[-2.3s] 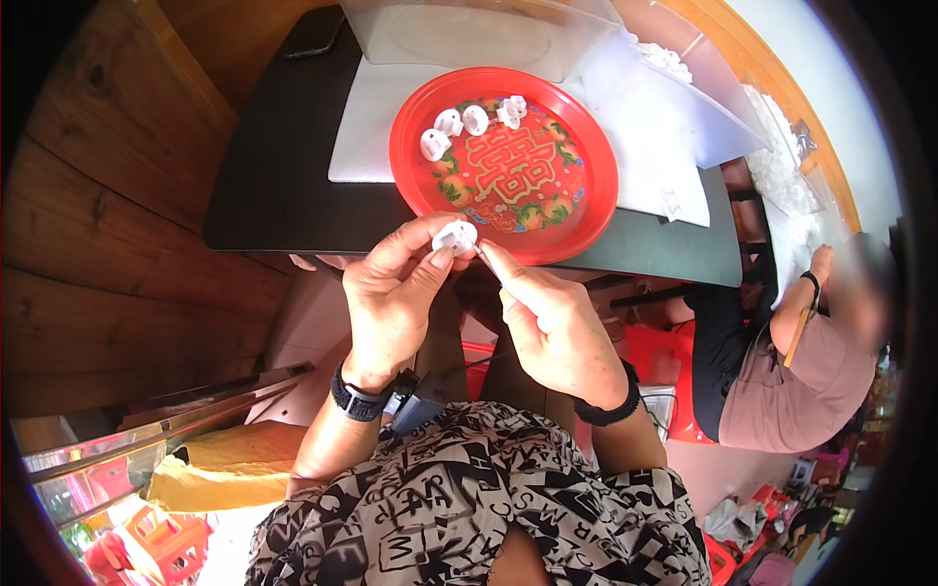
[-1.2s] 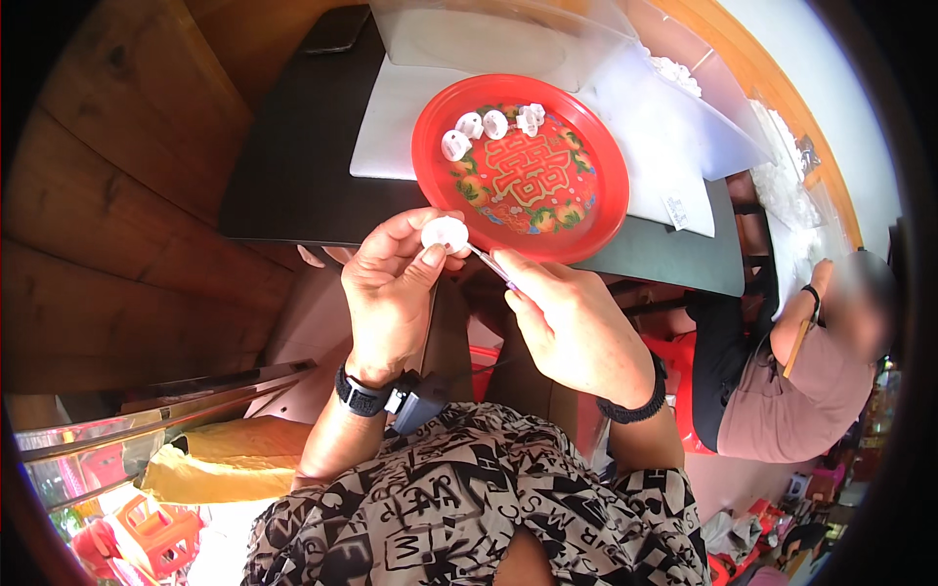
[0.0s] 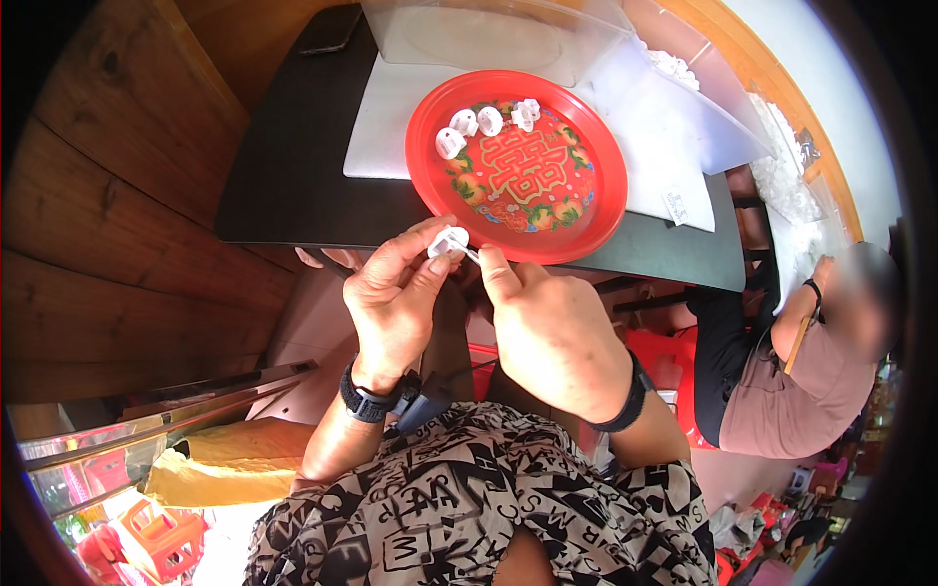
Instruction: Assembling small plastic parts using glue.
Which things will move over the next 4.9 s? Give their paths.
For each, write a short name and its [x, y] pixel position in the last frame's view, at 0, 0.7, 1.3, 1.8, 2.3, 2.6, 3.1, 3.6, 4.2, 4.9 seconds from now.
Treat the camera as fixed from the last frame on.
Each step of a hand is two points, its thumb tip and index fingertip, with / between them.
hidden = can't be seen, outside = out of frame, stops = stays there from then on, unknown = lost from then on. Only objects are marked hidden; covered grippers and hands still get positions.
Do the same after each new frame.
thin purple-handled metal tool: [475, 256] [483, 267] [482, 284] [475, 274] [463, 269] [478, 261] [476, 263] [470, 271] [490, 265] [491, 273]
left hand: [447, 259]/[444, 224] [444, 261]/[439, 224] [450, 267]/[442, 232] [448, 264]/[438, 231] [441, 262]/[434, 230] [442, 258]/[432, 220] [453, 263]/[444, 226] [450, 272]/[451, 246] [451, 270]/[452, 240] [449, 267]/[451, 237]
right hand: [509, 305]/[504, 249] [499, 302]/[491, 254] [491, 318]/[484, 270] [489, 318]/[479, 260] [485, 327]/[483, 258] [495, 313]/[491, 246] [504, 312]/[494, 251] [505, 311]/[494, 267] [539, 310]/[514, 254] [533, 320]/[511, 255]

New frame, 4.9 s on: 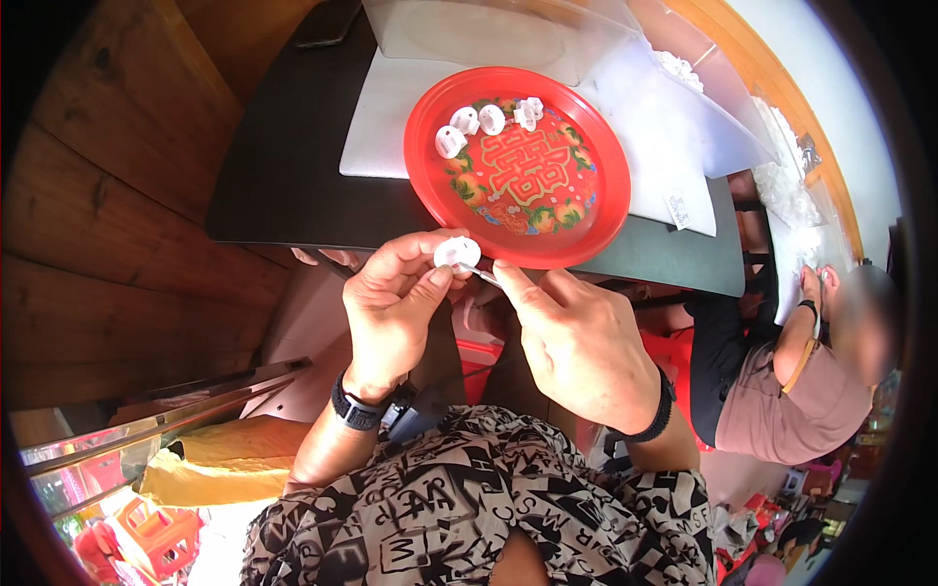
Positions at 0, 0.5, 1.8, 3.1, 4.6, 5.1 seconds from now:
small round white plastic part: [450, 141] [450, 141] [450, 141] [403, 135] [497, 330] [495, 326]
thin purple-handled metal tool: [488, 277] [491, 274] [763, 106] [628, 200] [527, 315] [519, 314]
left hand: [445, 271]/[447, 240] [450, 272]/[447, 240] [435, 250]/[431, 212] [395, 152]/[387, 132] [490, 345]/[498, 308] [487, 342]/[494, 307]
right hand: [531, 325]/[510, 259] [518, 327]/[511, 259] [736, 92]/[718, 101] [623, 207]/[620, 215] [511, 342]/[505, 326] [504, 338]/[506, 332]

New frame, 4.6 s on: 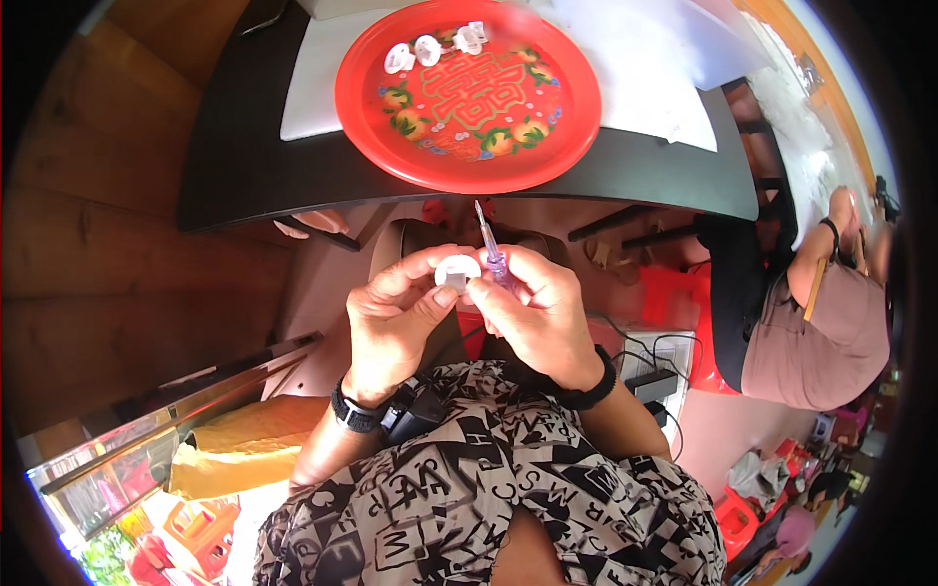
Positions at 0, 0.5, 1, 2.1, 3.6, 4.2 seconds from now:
small round white plastic part: [457, 272] [452, 268] [427, 254] [427, 254] [431, 257] [423, 245]
thin purple-handled metal tool: [494, 253] [485, 253] [497, 276] [469, 276] [462, 264] [462, 256]
left hand: [453, 291]/[457, 248] [449, 288]/[452, 248] [429, 272]/[430, 241] [425, 266]/[432, 236] [434, 268]/[436, 244] [425, 255]/[429, 234]
right hand: [478, 285]/[472, 268] [471, 282]/[474, 275] [506, 300]/[494, 272] [494, 301]/[463, 250] [500, 317]/[473, 253] [492, 291]/[470, 249]

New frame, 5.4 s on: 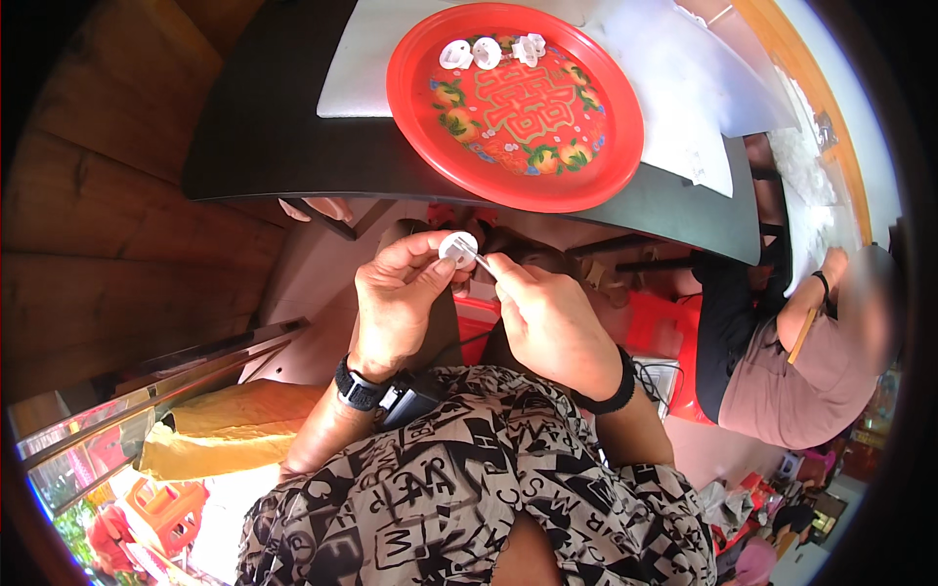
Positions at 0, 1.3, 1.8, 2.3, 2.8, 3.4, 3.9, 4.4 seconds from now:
small round white plastic part: [457, 249] [469, 258] [466, 261] [475, 270] [465, 261] [479, 275] [500, 268] hidden
thin purple-handled metal tool: [482, 262] [478, 273] [498, 279] [493, 286] [528, 288] [518, 276] [538, 251] [749, 115]
left hand: [450, 261]/[456, 234] [463, 270]/[469, 248] [461, 280]/[464, 246] [465, 284]/[473, 261] [460, 272]/[462, 239] [476, 289]/[479, 253] [485, 292]/[486, 243] [442, 238]/[427, 188]
right hand: [509, 305]/[500, 266] [510, 320]/[503, 271] [538, 323]/[521, 271] [529, 331]/[516, 279] [521, 302]/[527, 277] [500, 289]/[509, 276] [520, 280]/[524, 280] [749, 65]/[731, 68]

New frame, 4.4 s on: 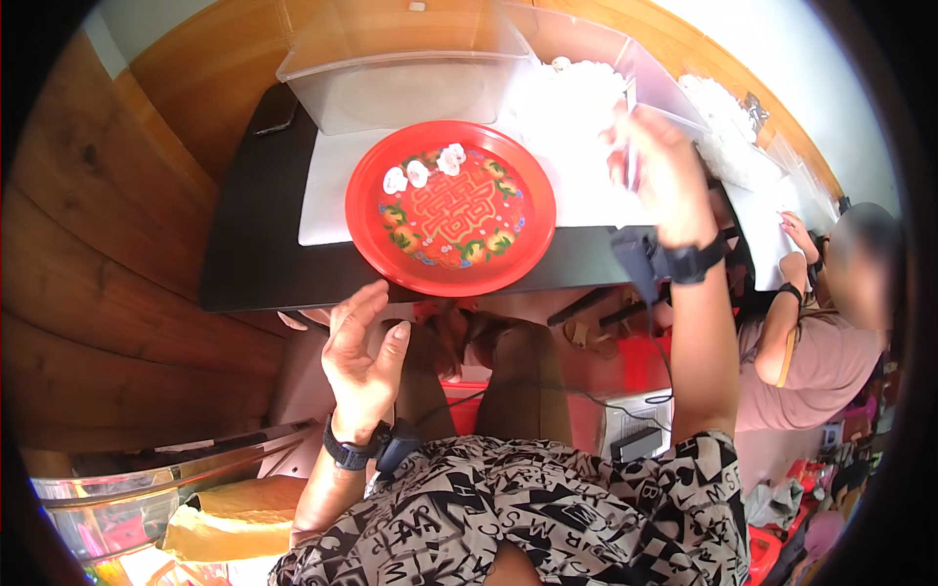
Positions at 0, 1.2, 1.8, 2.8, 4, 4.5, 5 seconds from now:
small round white plastic part: [394, 180] [394, 180] [413, 233] [376, 303] [408, 335] [409, 342] [410, 348]
thin purple-handled metal tool: [632, 154] [574, 235] [574, 230] [589, 248] [449, 333] [438, 360] [445, 349]
left hand: [404, 330]/[386, 294] [518, 293]/[496, 283] [419, 243]/[412, 218] [371, 292]/[371, 280] [397, 341]/[398, 320] [395, 349]/[402, 326] [394, 352]/[405, 331]
right hand: [618, 110]/[607, 119] [556, 238]/[554, 248] [557, 234]/[555, 242] [566, 251]/[562, 255] [447, 351]/[442, 323] [454, 377]/[436, 348] [457, 366]/[437, 332]

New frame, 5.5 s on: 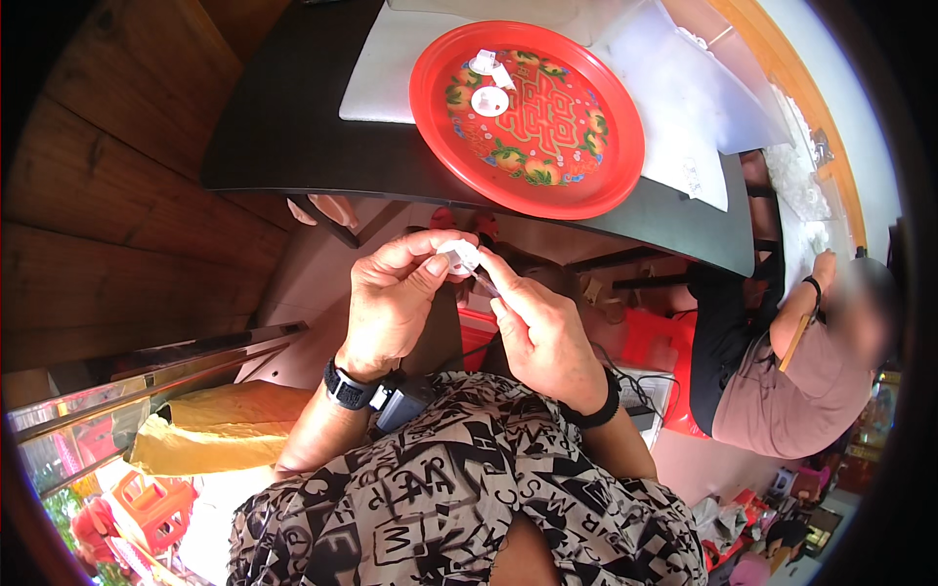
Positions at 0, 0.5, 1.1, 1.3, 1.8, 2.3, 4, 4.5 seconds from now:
small round white plastic part: [460, 256] [462, 256] [462, 253] [461, 252] [465, 254] [454, 243] [458, 246] [442, 237]
thin purple-handled metal tool: [488, 284] [493, 281] [487, 271] [485, 268] [478, 260] [467, 248] [466, 262] [475, 257]
left hand: [443, 259]/[458, 235] [444, 258]/[462, 237] [447, 258]/[460, 233] [448, 258]/[459, 234] [455, 263]/[467, 238] [450, 254]/[453, 231] [456, 255]/[457, 238] [425, 237]/[437, 221]
right hand: [495, 308]/[487, 246] [508, 307]/[484, 248] [509, 308]/[494, 257] [506, 308]/[496, 255] [508, 316]/[493, 256] [500, 296]/[486, 245] [493, 303]/[497, 272] [510, 303]/[493, 251]

